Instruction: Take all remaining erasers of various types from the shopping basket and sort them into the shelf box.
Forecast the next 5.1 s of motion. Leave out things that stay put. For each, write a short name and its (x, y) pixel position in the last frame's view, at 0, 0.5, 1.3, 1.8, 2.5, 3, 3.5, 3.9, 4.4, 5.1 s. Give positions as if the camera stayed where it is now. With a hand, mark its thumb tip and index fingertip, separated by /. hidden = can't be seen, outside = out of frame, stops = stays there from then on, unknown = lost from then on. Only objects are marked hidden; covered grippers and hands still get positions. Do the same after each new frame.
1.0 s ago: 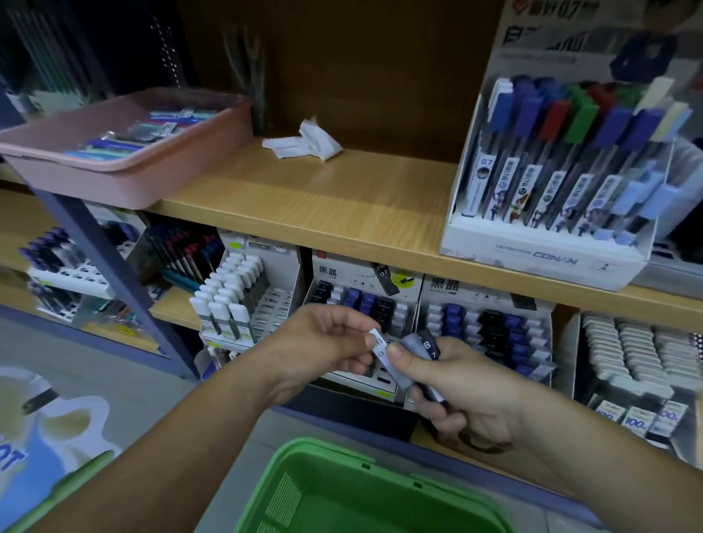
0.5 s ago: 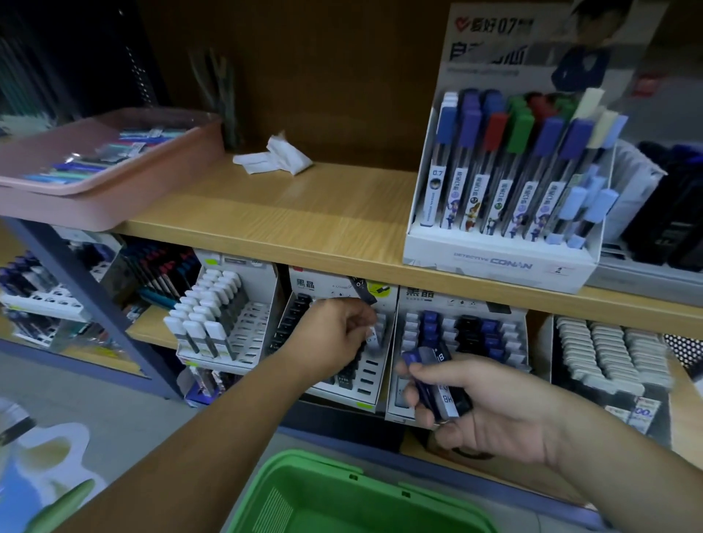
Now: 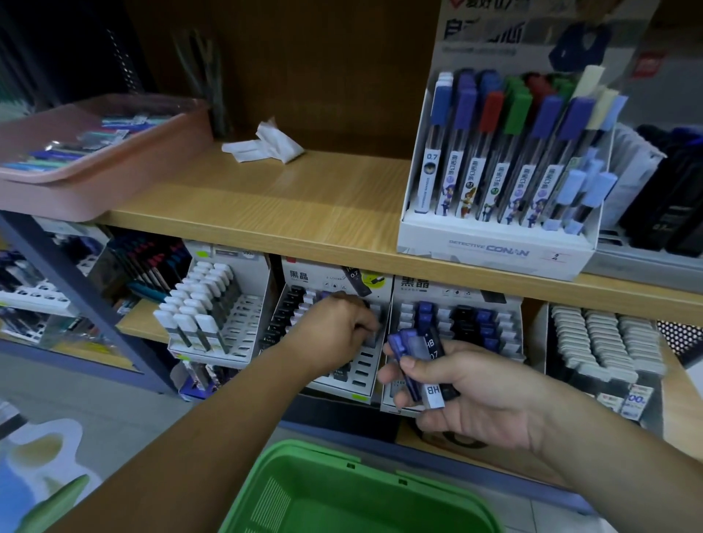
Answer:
light grey slim case: (427, 379) (423, 363) (382, 314) (355, 329) (362, 332) (368, 337) hidden hidden hidden hidden
blue slim case: (403, 365) (400, 366) (394, 359) (426, 371) (419, 367) (418, 363) (402, 356) (358, 346) (316, 328) (329, 325)
blue slim case: (413, 349) (406, 341) (405, 354) hidden hidden hidden hidden hidden (372, 338) (371, 341)
black slim case: (438, 360) (437, 349) (426, 366) (435, 368) (437, 371) (437, 361) (427, 352) (384, 338) (394, 329) (397, 331)
left hand: (361, 330)/(375, 333) (393, 339)/(397, 330) (367, 294)/(363, 293) (367, 332)/(368, 319) (344, 325)/(369, 314) (360, 331)/(368, 328) (357, 335)/(372, 339) (343, 340)/(345, 319) (311, 322)/(314, 319) (324, 304)/(333, 306)
right hand: (397, 372)/(384, 359) (393, 355)/(381, 349) (383, 378)/(390, 376) (386, 366)/(400, 371) (397, 368)/(402, 366) (406, 363)/(399, 357) (400, 355)/(398, 342) (355, 340)/(342, 349) (370, 328)/(383, 315) (371, 333)/(382, 327)

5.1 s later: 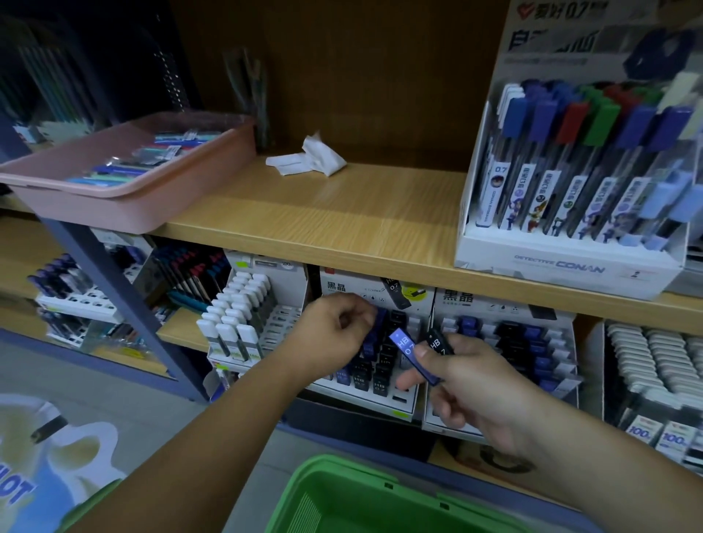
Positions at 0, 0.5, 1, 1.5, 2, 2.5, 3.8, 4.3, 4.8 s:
blue slim case: (414, 356) (385, 342) (367, 351) (365, 357) hidden hidden hidden hidden hidden
black slim case: (440, 346) (426, 342) (422, 366) (414, 369) (407, 380) (395, 357) (403, 381) stops
left hand: (365, 317)/(374, 319) (381, 327)/(369, 306) (361, 344)/(369, 337) (360, 347)/(372, 344) (341, 349)/(345, 347) (387, 366)/(379, 340) (414, 427)/(406, 417) (411, 409)/(409, 408) (354, 384)/(345, 404)
right hand: (415, 349)/(424, 341) (401, 342)/(399, 357) (416, 368)/(416, 368) (407, 372)/(410, 353) (396, 379)/(402, 364) (404, 370)/(420, 365) (492, 449)/(493, 379) (477, 435)/(496, 348) (470, 428)/(490, 344)

